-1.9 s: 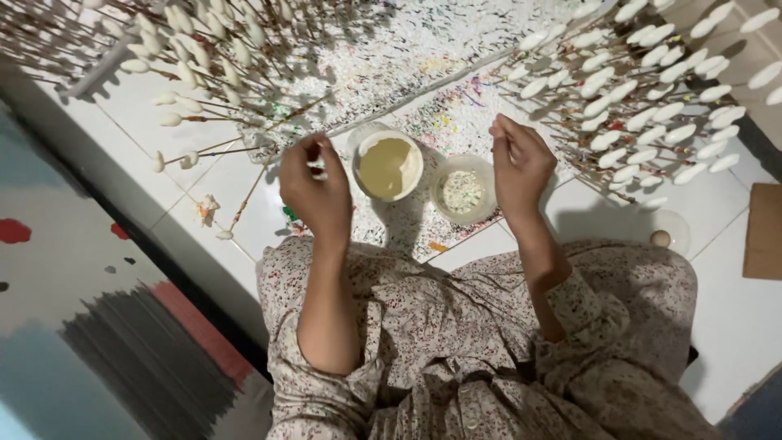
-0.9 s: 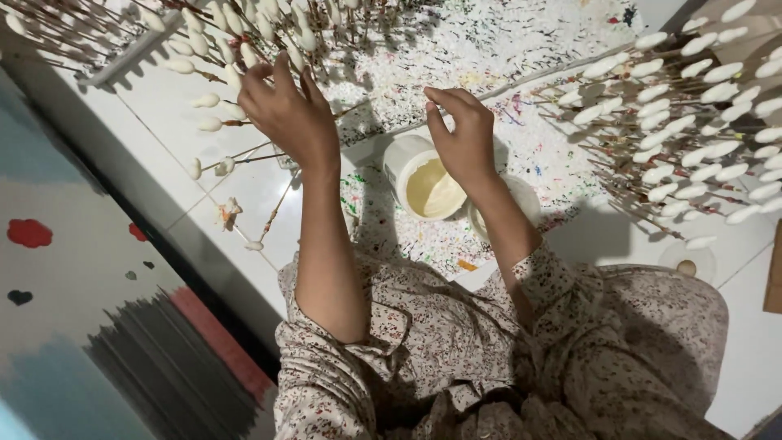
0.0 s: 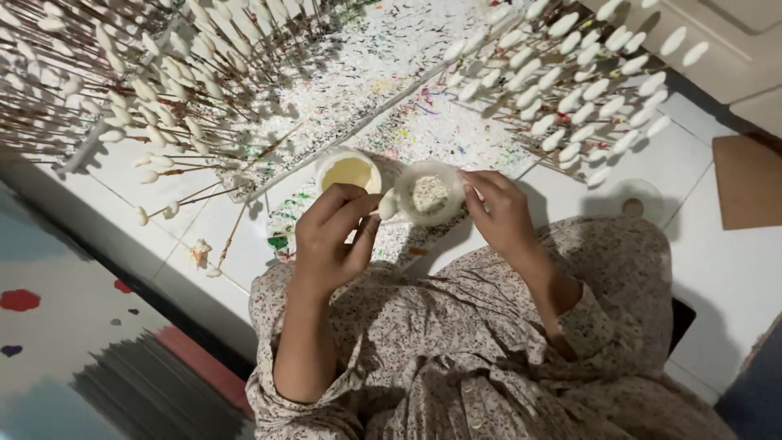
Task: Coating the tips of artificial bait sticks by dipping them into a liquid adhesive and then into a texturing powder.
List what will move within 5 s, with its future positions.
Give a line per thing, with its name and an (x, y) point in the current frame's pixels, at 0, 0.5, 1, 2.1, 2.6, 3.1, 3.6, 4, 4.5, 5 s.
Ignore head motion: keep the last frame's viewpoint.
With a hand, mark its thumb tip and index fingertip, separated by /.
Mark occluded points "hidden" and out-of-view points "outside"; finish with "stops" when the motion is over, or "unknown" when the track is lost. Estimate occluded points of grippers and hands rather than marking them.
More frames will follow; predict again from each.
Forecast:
bait stick with white tip: (374, 213) (366, 237) (329, 202) hidden (347, 196) (318, 225) (310, 232) (311, 233) (314, 232) (320, 228)
left hand: (376, 208)/(382, 200) (379, 230)/(388, 222) (324, 215)/(327, 199) (345, 182)/(348, 188) (325, 202)/(333, 207) (310, 240)/(309, 233) (304, 244)/(303, 238) (305, 252)/(305, 244) (310, 244)/(309, 235) (319, 239)/(319, 237)
right hand: (470, 187)/(464, 176) (480, 182)/(475, 171) (455, 190)/(448, 178) (448, 194)/(441, 184) stops

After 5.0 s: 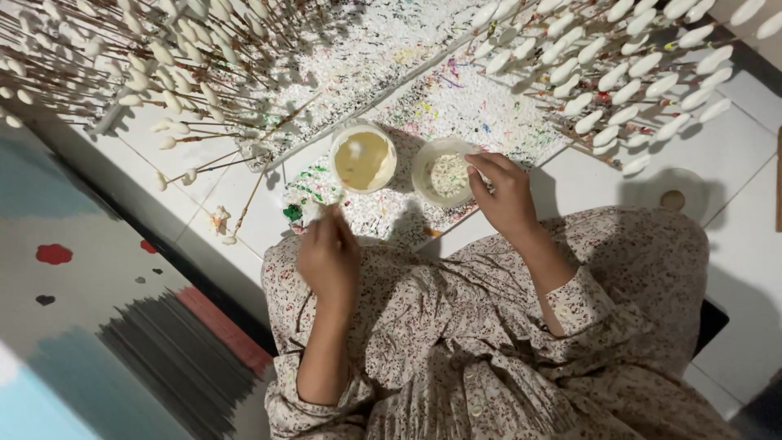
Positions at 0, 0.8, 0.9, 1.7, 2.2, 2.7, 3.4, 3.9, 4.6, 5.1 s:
bait stick with white tip: (338, 199) (339, 204) (341, 203) (341, 202) (342, 207) (347, 214) (358, 169) hidden hidden (360, 162)
left hand: (337, 211)/(338, 208) (335, 216)/(333, 213) (332, 218)/(332, 212) (325, 212)/(326, 209) (329, 215)/(329, 212) (330, 223)/(330, 220) (342, 184)/(345, 182) (357, 153)/(362, 158) (352, 161)/(360, 168) (341, 172)/(345, 178)

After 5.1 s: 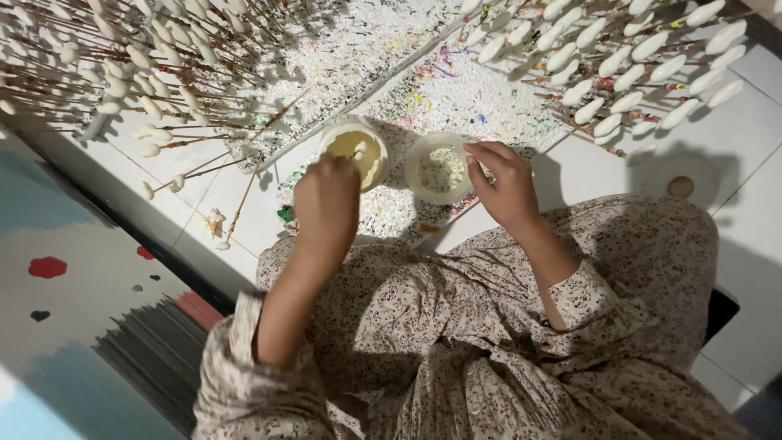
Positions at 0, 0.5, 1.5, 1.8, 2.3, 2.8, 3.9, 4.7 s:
bait stick with white tip: (351, 159) (327, 201) (320, 208) (324, 205) (326, 202) (335, 205) (335, 205) (380, 219)
left hand: (332, 169)/(336, 175) (320, 215)/(317, 208) (316, 221)/(315, 213) (320, 217)/(318, 211) (321, 215)/(320, 211) (332, 215)/(330, 211) (322, 216)/(321, 210) (366, 231)/(367, 233)

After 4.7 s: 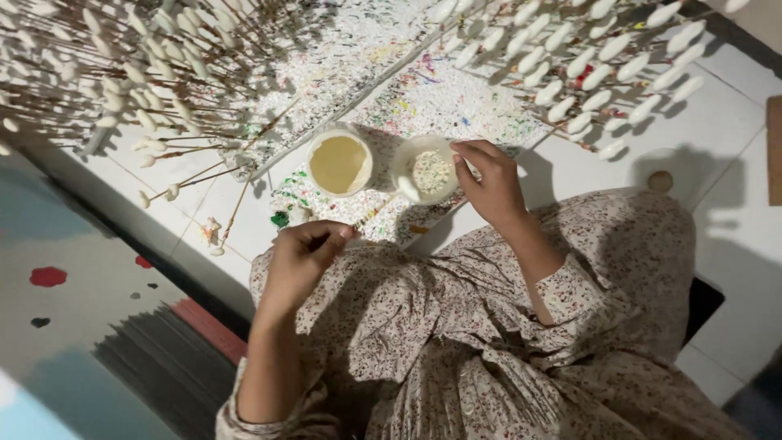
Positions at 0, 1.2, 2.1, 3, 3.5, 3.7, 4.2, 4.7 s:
bait stick with white tip: (364, 221) (427, 156) (402, 182) (436, 163) (445, 156) (406, 183) (392, 189) (418, 190)
left hand: (350, 234)/(352, 236) (449, 159)/(457, 167) (391, 198)/(384, 200) (464, 175)/(469, 174) (410, 173)/(419, 173) (382, 202)/(382, 199) (380, 208)/(377, 208) (400, 179)/(390, 173)
right hand: (458, 158)/(450, 147) (490, 150)/(484, 141) (486, 148)/(481, 138) (492, 145)/(488, 140) (487, 144)/(483, 137) (487, 145)/(483, 136) (491, 146)/(485, 137) (494, 147)/(488, 137)

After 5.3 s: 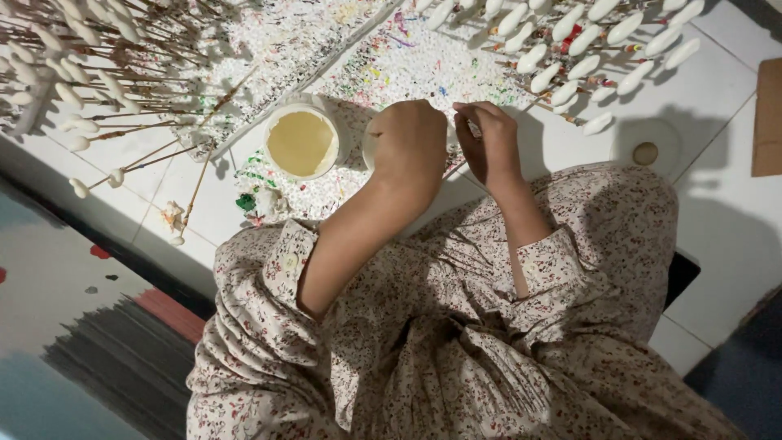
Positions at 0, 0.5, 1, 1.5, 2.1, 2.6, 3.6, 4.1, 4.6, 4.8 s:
bait stick with white tip: (378, 134) (374, 141) (378, 134) (377, 176) (381, 165) (381, 170) (379, 171) (414, 214) (416, 227) (402, 204)
left hand: (404, 139)/(417, 143) (399, 137)/(410, 144) (396, 137)/(413, 144) (373, 187)/(365, 182) (375, 176)/(372, 172) (376, 176)/(374, 178) (375, 184)/(374, 179) (416, 211)/(417, 204) (419, 220)/(422, 213) (406, 203)/(407, 193)
right hand: (456, 117)/(453, 110) (460, 116)/(453, 109) (459, 118)/(454, 109) (456, 118)/(449, 109) (473, 138)/(466, 126) (458, 150)/(452, 141) (458, 148)/(452, 139) (463, 148)/(457, 137) (464, 146)/(457, 137) (462, 152)/(452, 141)

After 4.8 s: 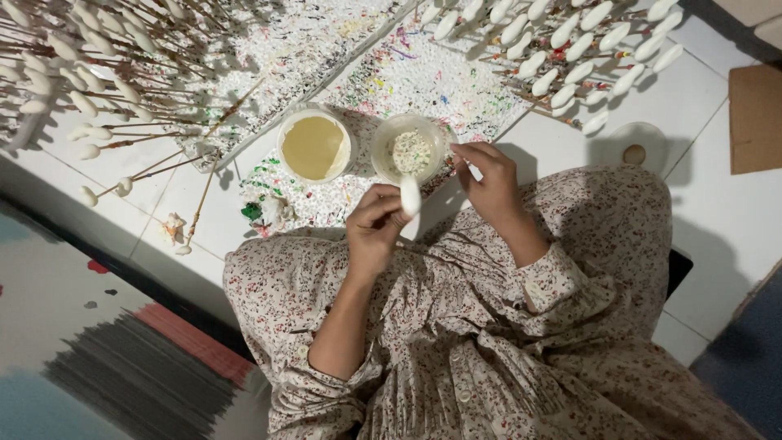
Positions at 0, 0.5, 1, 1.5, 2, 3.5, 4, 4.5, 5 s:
bait stick with white tip: (404, 210) (397, 170) (417, 157) (473, 71) (461, 48) (462, 33) (462, 46) (462, 46) hidden
left hand: (409, 209)/(409, 199) (408, 179)/(400, 171) (411, 167)/(404, 154) (319, 78)/(319, 72) (315, 79)/(315, 72) (314, 81)/(312, 74) (309, 81)/(307, 73) (214, 99)/(208, 95) (178, 123)/(157, 121)
right hand: (460, 160)/(451, 149) (418, 189)/(415, 171) (423, 176)/(423, 170) (468, 75)/(464, 70) (460, 54)/(456, 56) (456, 39)/(453, 44) (458, 69)/(456, 66) (368, 58)/(360, 41) (224, 91)/(211, 70)

